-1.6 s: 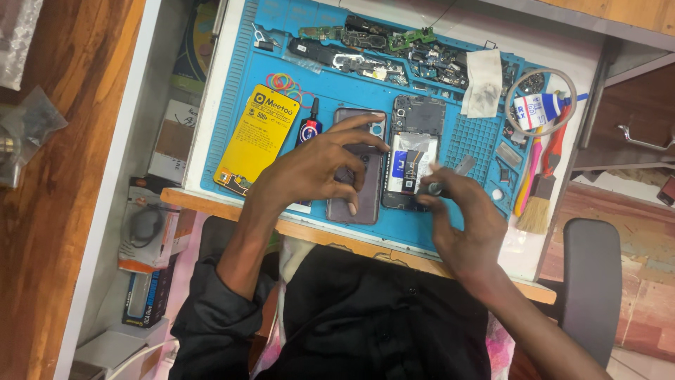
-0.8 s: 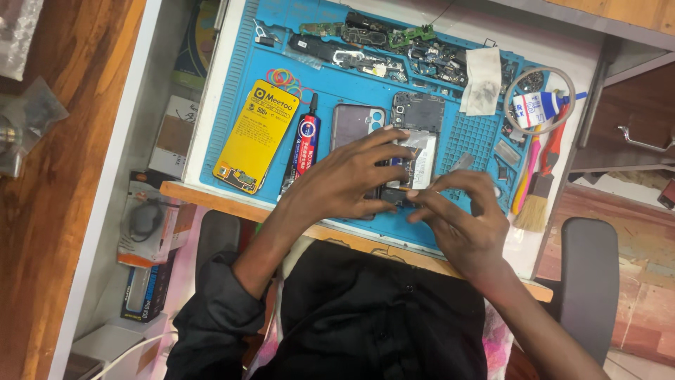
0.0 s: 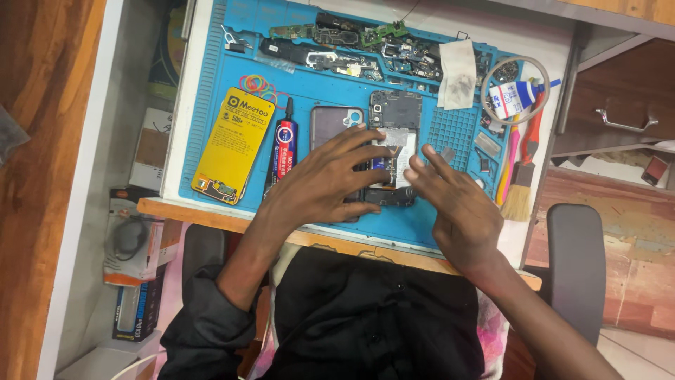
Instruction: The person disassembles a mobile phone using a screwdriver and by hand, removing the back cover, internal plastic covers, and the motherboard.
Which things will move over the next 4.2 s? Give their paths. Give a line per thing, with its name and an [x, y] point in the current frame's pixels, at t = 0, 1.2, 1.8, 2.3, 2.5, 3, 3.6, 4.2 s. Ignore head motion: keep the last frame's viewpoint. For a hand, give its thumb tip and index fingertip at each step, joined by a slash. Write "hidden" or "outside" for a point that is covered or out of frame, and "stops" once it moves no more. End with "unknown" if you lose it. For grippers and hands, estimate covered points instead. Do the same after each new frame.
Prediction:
gray precision screwdriver: hidden [447, 181] [413, 203] [418, 202] [415, 201] [420, 202] [422, 200] [464, 177]
left hand: [376, 216]/[385, 181] [331, 216]/[326, 192] [390, 214]/[398, 189] [396, 211]/[397, 187] [396, 209]/[401, 188] [401, 210]/[407, 195] [402, 209]/[408, 196] [359, 184]/[363, 165]
right hand: [437, 192]/[409, 171] [443, 182]/[472, 130] [409, 208]/[422, 188] [425, 201]/[422, 191] [429, 202]/[411, 199] [425, 201]/[424, 188] [437, 206]/[428, 184] [455, 180]/[497, 136]

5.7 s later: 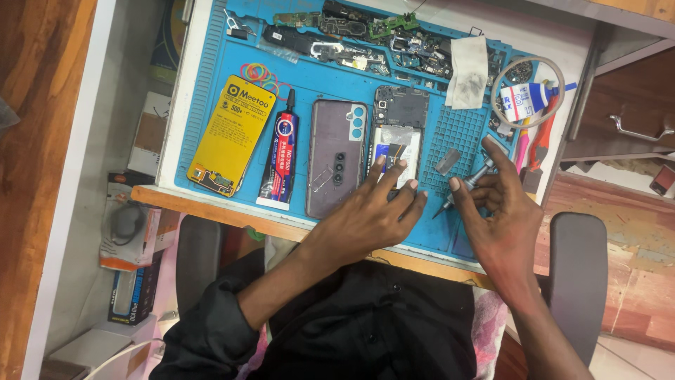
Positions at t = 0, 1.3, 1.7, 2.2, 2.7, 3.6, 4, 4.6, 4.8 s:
gray precision screwdriver: [467, 186] [451, 189] [440, 194] stops
black motherboard cover with foil: [401, 108] [401, 108] [401, 108] [398, 105] [393, 105] [397, 73] [326, 148] [318, 130] [318, 130]
left hand: [398, 212]/[419, 191] [349, 159]/[348, 148] [391, 210]/[393, 161] [393, 210]/[386, 134] [393, 212]/[370, 121] [391, 189]/[344, 92] [355, 141]/[347, 124] [388, 211]/[375, 118] [388, 213]/[367, 116]
right hand: [451, 187]/[487, 141] [451, 183]/[476, 144] [412, 125]/[414, 83] [418, 133]/[419, 83] [435, 126]/[431, 102] [432, 77]/[429, 67] [359, 156]/[361, 149] [413, 150]/[423, 89] [411, 157]/[434, 93]

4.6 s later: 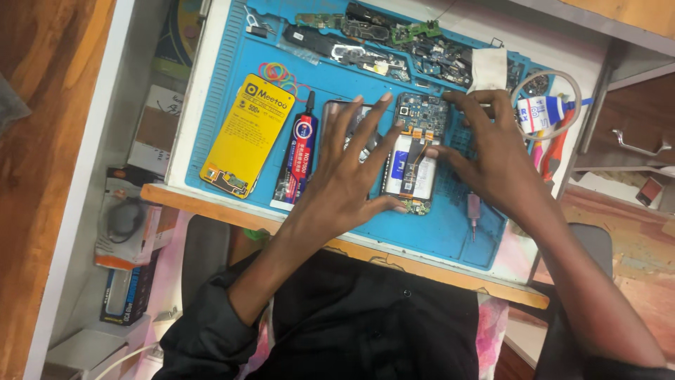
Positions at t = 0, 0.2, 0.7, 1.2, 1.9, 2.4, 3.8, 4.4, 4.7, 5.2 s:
opened phone body with battery: [415, 153] [423, 157] [425, 161] [426, 178] [424, 187] [436, 170] [416, 185] [425, 174] stops
blue motherboard: [422, 114] [422, 114] [436, 122] [413, 137] [406, 149] [421, 133] [397, 152] [407, 141] stops
small green charging board: [412, 206] [412, 206] [412, 217] [443, 233] [450, 238] [459, 225] [440, 236] [449, 225] [450, 226] [454, 227]
small square camera module: [404, 110] [404, 110] [410, 118] hidden hidden [371, 168] [349, 195] stops
small square camera module: [402, 125] [402, 125] hidden hidden hidden hidden [372, 159] [342, 177] [341, 177] hidden
left hand: [408, 214]/[403, 120] [407, 217]/[394, 118] [395, 161]/[394, 130] [392, 157]/[392, 143] [391, 165]/[387, 156] [378, 159]/[381, 147] [377, 159]/[368, 145] [351, 171]/[363, 161] [360, 148]/[356, 136] [363, 144]/[360, 128]
right hand: [434, 154]/[448, 93] [432, 161]/[459, 97] [439, 159]/[451, 99] [431, 161]/[430, 106] [424, 165]/[420, 124] [446, 143]/[446, 105] [418, 165]/[416, 126] [434, 152]/[433, 113] stops

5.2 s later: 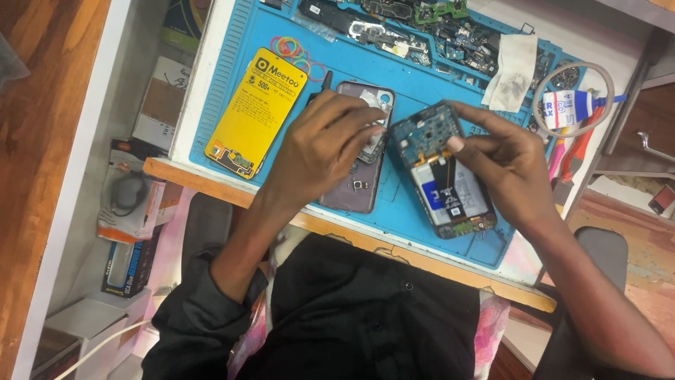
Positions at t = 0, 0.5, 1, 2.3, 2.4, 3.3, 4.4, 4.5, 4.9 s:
opened phone body with battery: [443, 172] [435, 198] [431, 208] [429, 151] [425, 158] [416, 164] [412, 170] stops
blue motherboard: [426, 134] [406, 163] [397, 173] [435, 103] [430, 110] [422, 120] [416, 127] stops
small green charging board: [467, 226] [473, 246] [465, 256] [423, 215] [420, 219] [413, 220] [413, 229] stops
left hand: [378, 134]/[375, 116] [377, 160]/[401, 147] [371, 165]/[394, 157] [401, 148]/[398, 130] [403, 150]/[400, 134] [402, 151]/[397, 134] [385, 159]/[409, 140] [380, 154]/[404, 136] [388, 161]/[405, 145]
right hand: [452, 146]/[451, 107] [429, 169]/[419, 128] [420, 179]/[413, 138] [458, 137]/[458, 96] [451, 146]/[453, 102] [436, 160]/[445, 109] [433, 159]/[437, 114] stops

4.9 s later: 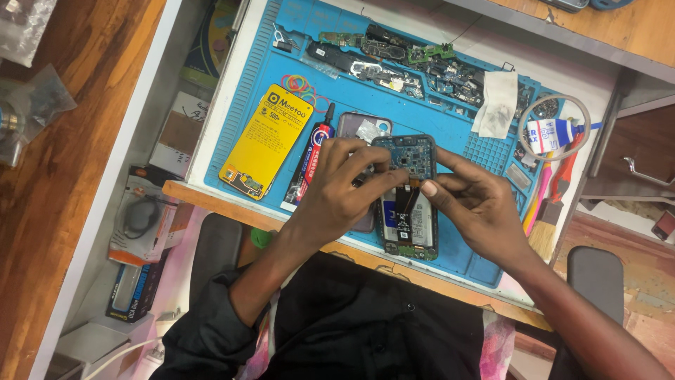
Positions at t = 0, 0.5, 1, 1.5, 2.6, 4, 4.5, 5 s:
opened phone body with battery: [407, 197] [402, 201] [404, 198] [403, 201] [422, 163] [481, 136] [536, 109] [507, 121]
blue motherboard: [408, 159] [407, 162] [407, 158] [407, 160] [404, 179] [412, 210] [433, 199] [432, 199]
small green charging board: [412, 251] [409, 255] [407, 251] [407, 253] hidden [450, 200] [479, 177] [463, 194]
left hand: [387, 187]/[402, 172] [383, 184]/[394, 170] [396, 193]/[408, 173] [384, 194]/[407, 170] [416, 206]/[389, 128] [406, 213]/[410, 159] [425, 218]/[435, 173] [412, 214]/[422, 181]
right hand: [427, 190]/[429, 147] [420, 192]/[417, 153] [425, 188]/[423, 149] [426, 187]/[420, 154] [440, 191]/[447, 159] [515, 130]/[517, 107] [587, 108]/[578, 100] [555, 119]/[550, 99]

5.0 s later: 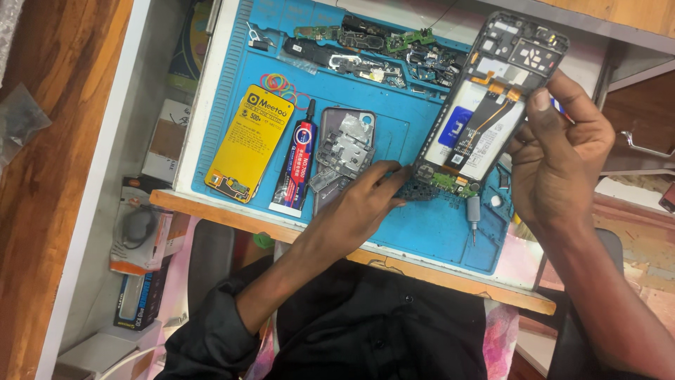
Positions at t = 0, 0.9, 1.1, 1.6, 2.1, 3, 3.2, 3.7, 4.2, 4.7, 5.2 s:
opened phone body with battery: [489, 103] [469, 128] [443, 147] [380, 143] [377, 144] [373, 136] [363, 131] [371, 135] [364, 130] [348, 122] [298, 102]
small green charging board: [449, 183] [455, 207] [441, 220] [400, 201] [400, 201] [400, 195] [394, 191] [396, 193] [435, 137] [414, 174] [400, 172]
left hand: [401, 205]/[409, 171] [407, 201]/[412, 166] [386, 171]/[400, 140] [391, 188]/[366, 113] [392, 197]/[319, 91] [387, 196]/[333, 103] [373, 173]/[334, 99] [381, 177]/[334, 102] [376, 171]/[328, 94] [379, 177]/[297, 86] [328, 142]/[264, 82]
right hand: [538, 97]/[534, 77] [513, 107]/[501, 78] [483, 122]/[473, 95] [432, 199]/[423, 186] [451, 204]/[419, 187] [417, 189]/[413, 172] [412, 206]/[413, 168] [420, 192]/[415, 178] [443, 144]/[445, 134] [415, 186]/[411, 166] [402, 203]/[398, 161]

